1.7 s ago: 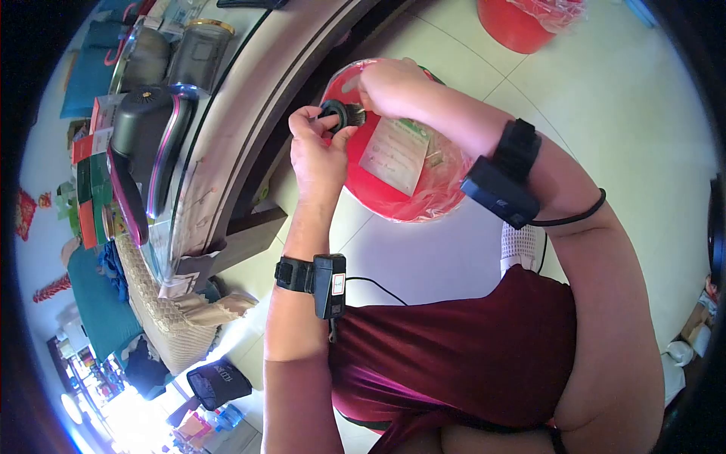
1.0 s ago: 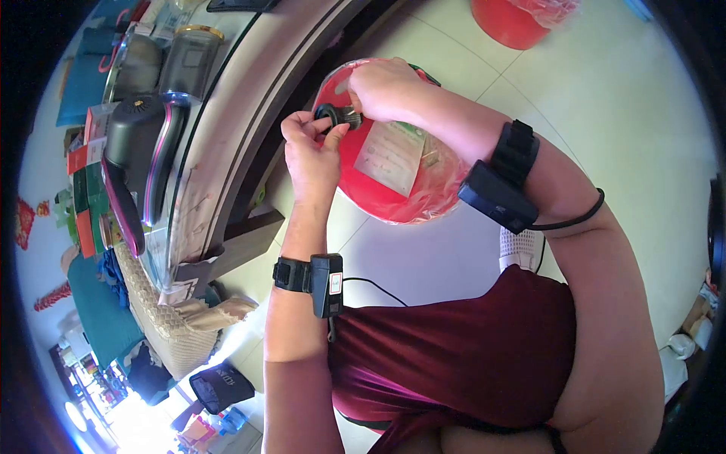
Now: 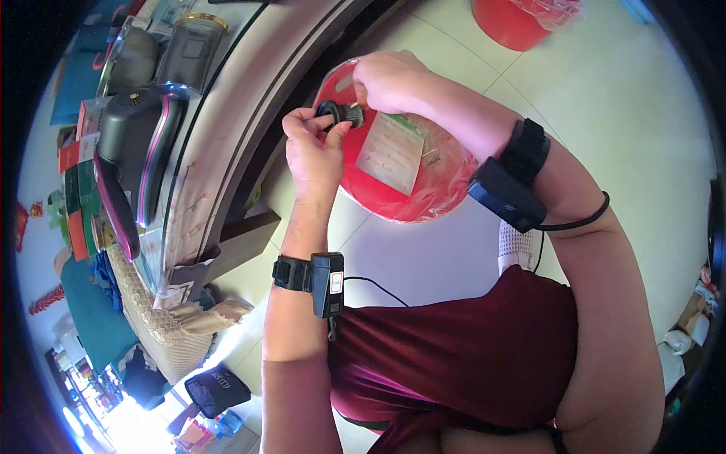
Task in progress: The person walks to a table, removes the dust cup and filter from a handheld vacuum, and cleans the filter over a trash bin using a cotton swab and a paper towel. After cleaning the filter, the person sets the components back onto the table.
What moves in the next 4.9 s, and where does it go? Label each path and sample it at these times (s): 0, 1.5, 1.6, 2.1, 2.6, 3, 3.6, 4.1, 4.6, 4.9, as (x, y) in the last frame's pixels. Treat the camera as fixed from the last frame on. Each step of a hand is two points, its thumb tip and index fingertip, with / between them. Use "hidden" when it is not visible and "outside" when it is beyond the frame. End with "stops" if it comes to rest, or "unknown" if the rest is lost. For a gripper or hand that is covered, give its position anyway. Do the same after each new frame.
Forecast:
cotton swab: (355, 104) (365, 117) (359, 116) (358, 116) (357, 115) (345, 115) (354, 112) (352, 106) (359, 108) (364, 107)
right hand: (377, 91)/(368, 96) (379, 104)/(377, 106) (375, 103)/(371, 106) (376, 101)/(372, 106) (371, 102)/(367, 107) (365, 105)/(360, 108) (371, 100)/(366, 98) (371, 96)/(367, 97) stops

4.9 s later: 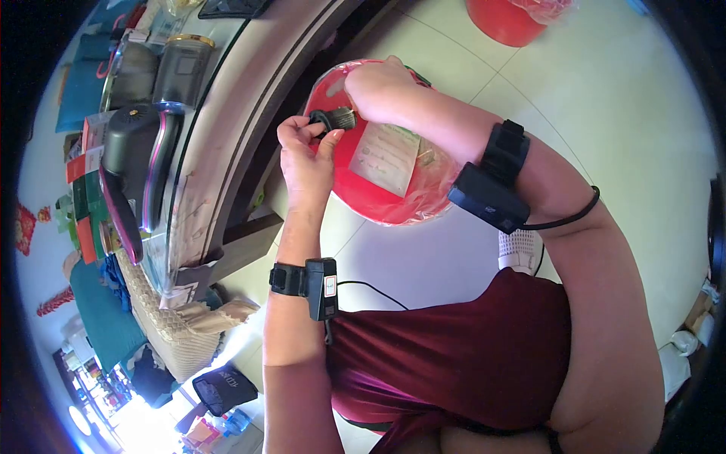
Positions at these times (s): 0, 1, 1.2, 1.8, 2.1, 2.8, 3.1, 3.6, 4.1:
cotton swab: (352, 112) (335, 120) (335, 120) (337, 121) (335, 122) (342, 121) (345, 120) (350, 119) (335, 124)
right hand: (363, 98)/(361, 101) (353, 107)/(349, 110) (359, 107)/(355, 108) (355, 108)/(349, 111) (357, 111)/(351, 114) (349, 114)/(344, 117) (354, 112)/(350, 115) (364, 113)/(360, 115) (357, 113)/(349, 115)

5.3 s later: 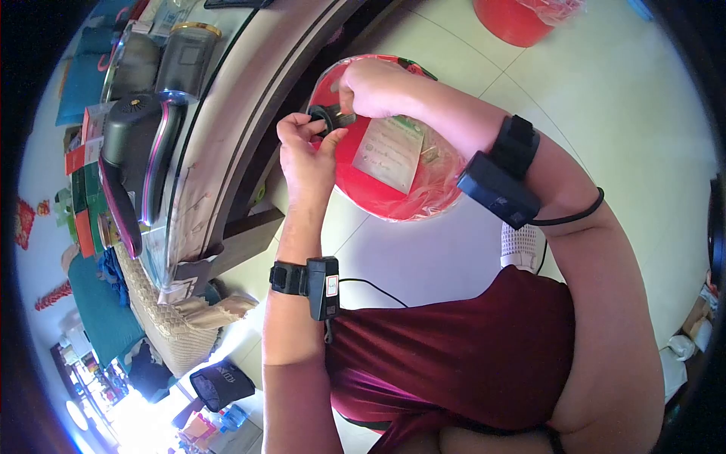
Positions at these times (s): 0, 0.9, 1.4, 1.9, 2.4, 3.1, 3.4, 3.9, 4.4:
right hand: (363, 103)/(351, 108) (365, 103)/(363, 101) (367, 104)/(366, 98) (365, 100)/(363, 95) (357, 105)/(352, 109) (360, 103)/(352, 106) (366, 98)/(364, 91) (361, 101)/(357, 96) (364, 102)/(360, 103)

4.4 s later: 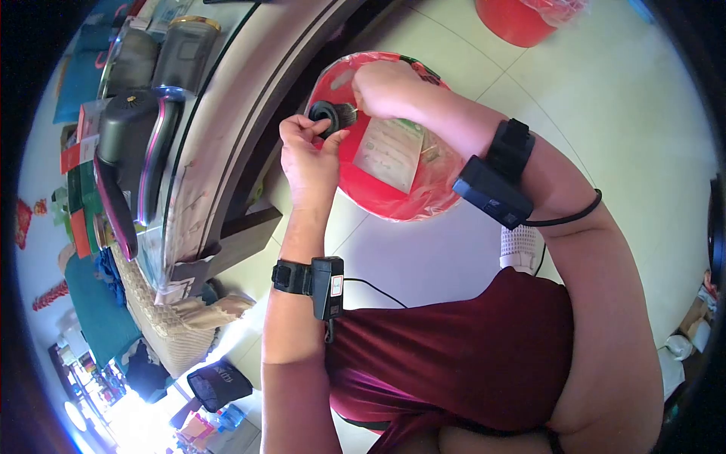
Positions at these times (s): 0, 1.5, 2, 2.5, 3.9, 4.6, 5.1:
cotton swab: (355, 110) (350, 110) (345, 108) (331, 112) (338, 113) stops
left hand: (343, 132)/(307, 125) (334, 134)/(299, 129) (326, 130)/(294, 127) (330, 131)/(295, 128) (334, 131)/(298, 129) (330, 124)/(296, 127) (336, 128)/(302, 128)
right hand: (366, 100)/(362, 101) (363, 102)/(358, 98) (366, 94)/(358, 96) (355, 100)/(348, 104) stops

